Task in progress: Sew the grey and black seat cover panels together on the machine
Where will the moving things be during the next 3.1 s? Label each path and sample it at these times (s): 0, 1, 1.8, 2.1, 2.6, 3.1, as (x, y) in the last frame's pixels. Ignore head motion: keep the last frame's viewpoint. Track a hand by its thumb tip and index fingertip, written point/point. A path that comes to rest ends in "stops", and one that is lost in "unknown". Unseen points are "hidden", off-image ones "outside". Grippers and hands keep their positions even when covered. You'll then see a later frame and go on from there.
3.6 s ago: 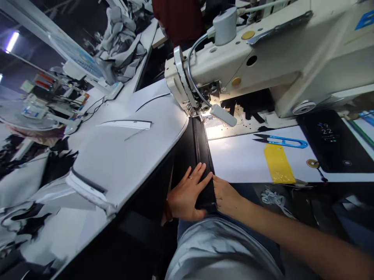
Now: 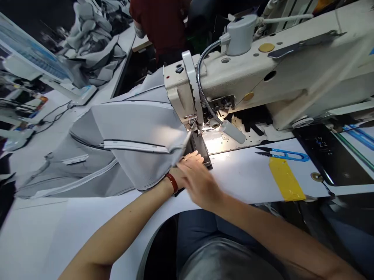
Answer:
grey and black seat cover: hidden (134, 137) (156, 137) (156, 130) (132, 137) (132, 137)
small curved grey and black fabric panel: hidden hidden hidden outside hidden (151, 219)

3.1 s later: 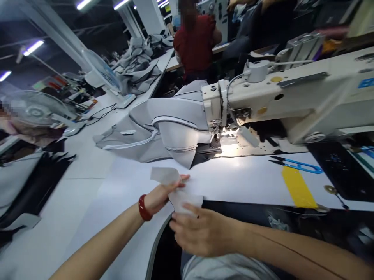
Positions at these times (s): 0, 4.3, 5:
grey and black seat cover: (164, 128) (161, 124) (153, 130)
small curved grey and black fabric panel: (178, 191) (192, 133) (187, 140)
left hand: (185, 179)/(192, 178) (208, 142)/(216, 143) (210, 145)/(217, 142)
right hand: (183, 244)/(179, 241) (205, 160)/(201, 160) (208, 162)/(205, 164)

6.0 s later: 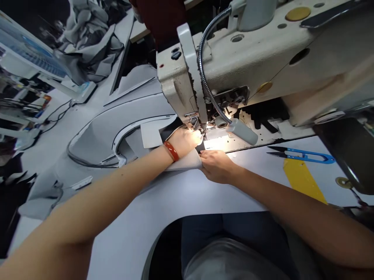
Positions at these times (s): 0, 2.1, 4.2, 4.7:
grey and black seat cover: (110, 136) (113, 160) hidden (29, 207)
small curved grey and black fabric panel: (164, 142) (204, 159) (221, 137) (183, 146)
right hand: (199, 166)/(200, 168) (213, 156)/(208, 161) unknown

